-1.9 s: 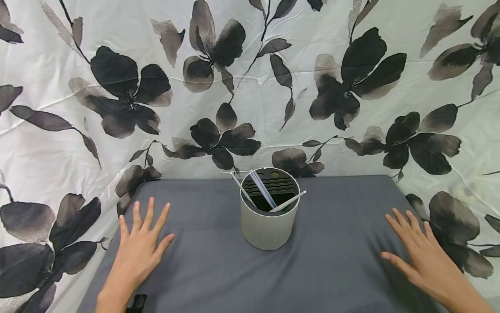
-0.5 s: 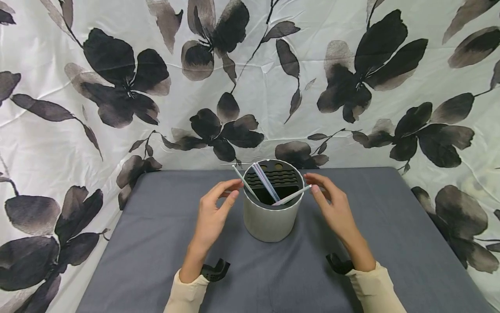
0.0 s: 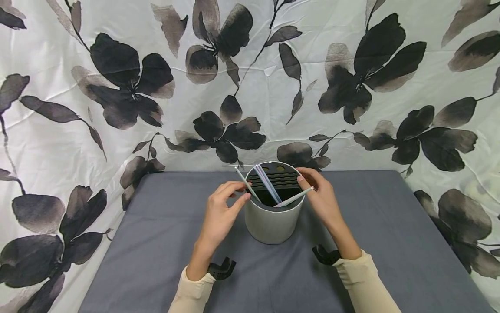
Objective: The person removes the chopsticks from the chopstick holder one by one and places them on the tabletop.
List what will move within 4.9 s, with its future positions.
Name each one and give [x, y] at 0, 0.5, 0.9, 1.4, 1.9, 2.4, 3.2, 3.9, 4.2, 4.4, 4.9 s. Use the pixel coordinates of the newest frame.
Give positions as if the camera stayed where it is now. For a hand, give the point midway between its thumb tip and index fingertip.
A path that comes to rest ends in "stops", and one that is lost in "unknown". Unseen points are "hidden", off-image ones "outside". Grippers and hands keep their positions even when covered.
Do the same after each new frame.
pale green chopstick: [248, 186] [251, 186] [248, 183] [238, 171] [219, 160] [217, 176] [181, 218] [162, 224] stops
left hand: [257, 191] [259, 190] [255, 180] [242, 166] [223, 155] [223, 163] [190, 199] [170, 213] stops

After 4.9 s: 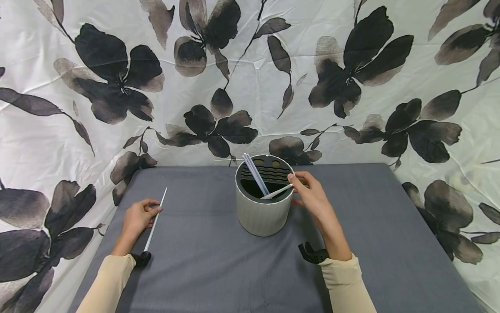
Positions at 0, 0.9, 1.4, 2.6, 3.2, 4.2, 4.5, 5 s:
light blue chopstick: [255, 174] [255, 174] [255, 174] [255, 176] [248, 173] [211, 162] [195, 164] [204, 188]
left hand: [165, 206] [195, 177] [223, 173] [260, 179] [251, 169] [204, 151] [191, 151] [207, 169]

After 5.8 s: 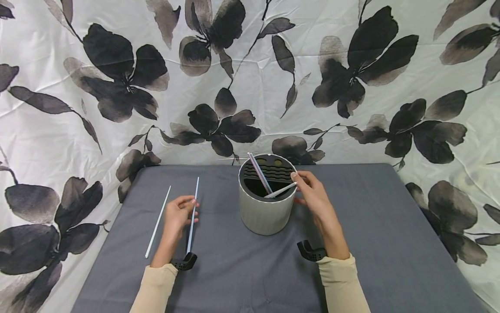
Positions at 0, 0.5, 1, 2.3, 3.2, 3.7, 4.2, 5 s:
light blue chopstick: [193, 217] [186, 219] [187, 221] hidden [186, 225] stops
pale green chopstick: [280, 190] [280, 190] [280, 190] [280, 190] [280, 190] [281, 190] [280, 190] [265, 191]
left hand: [201, 199] [194, 202] [195, 204] [206, 190] [267, 196] [283, 197] [283, 193] [276, 191]

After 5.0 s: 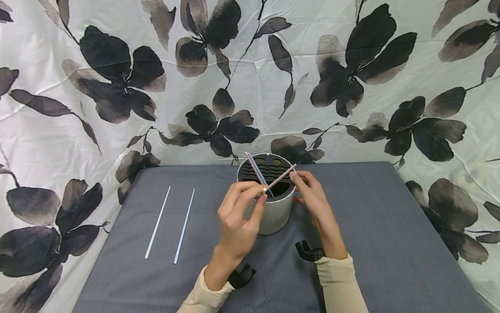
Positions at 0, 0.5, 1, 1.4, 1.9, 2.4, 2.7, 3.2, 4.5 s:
pale green chopstick: [262, 191] [212, 206] [208, 200] [211, 208] [200, 214] [186, 221] [177, 221] [172, 224] [179, 204]
left hand: [272, 191] [223, 203] [212, 191] [215, 191] [207, 196] [195, 202] [186, 205] stops

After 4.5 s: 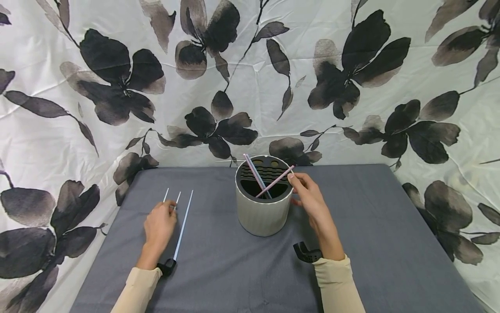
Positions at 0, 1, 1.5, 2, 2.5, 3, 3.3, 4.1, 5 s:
pale green chopstick: [176, 205] [166, 230] stops
pink chopstick: [256, 175] [256, 175] [256, 175] [255, 174] [242, 163] [219, 155] [200, 155] [211, 197] [206, 228]
left hand: [180, 208] [239, 174] [259, 176] [262, 176] [249, 160] [221, 147] [203, 146] [216, 180] [215, 211]

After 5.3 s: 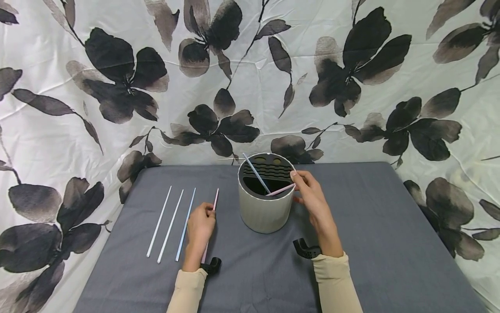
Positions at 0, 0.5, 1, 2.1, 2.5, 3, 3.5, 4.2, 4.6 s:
pink chopstick: [211, 224] [214, 210] [209, 228] stops
pink chopstick: [281, 190] [281, 190] [281, 190] [281, 190] [279, 186] [278, 179] [253, 178] [195, 184] [210, 202]
left hand: [219, 210] [218, 212] [220, 195] [278, 193] [280, 195] [280, 189] [257, 193] [205, 182] [216, 189]

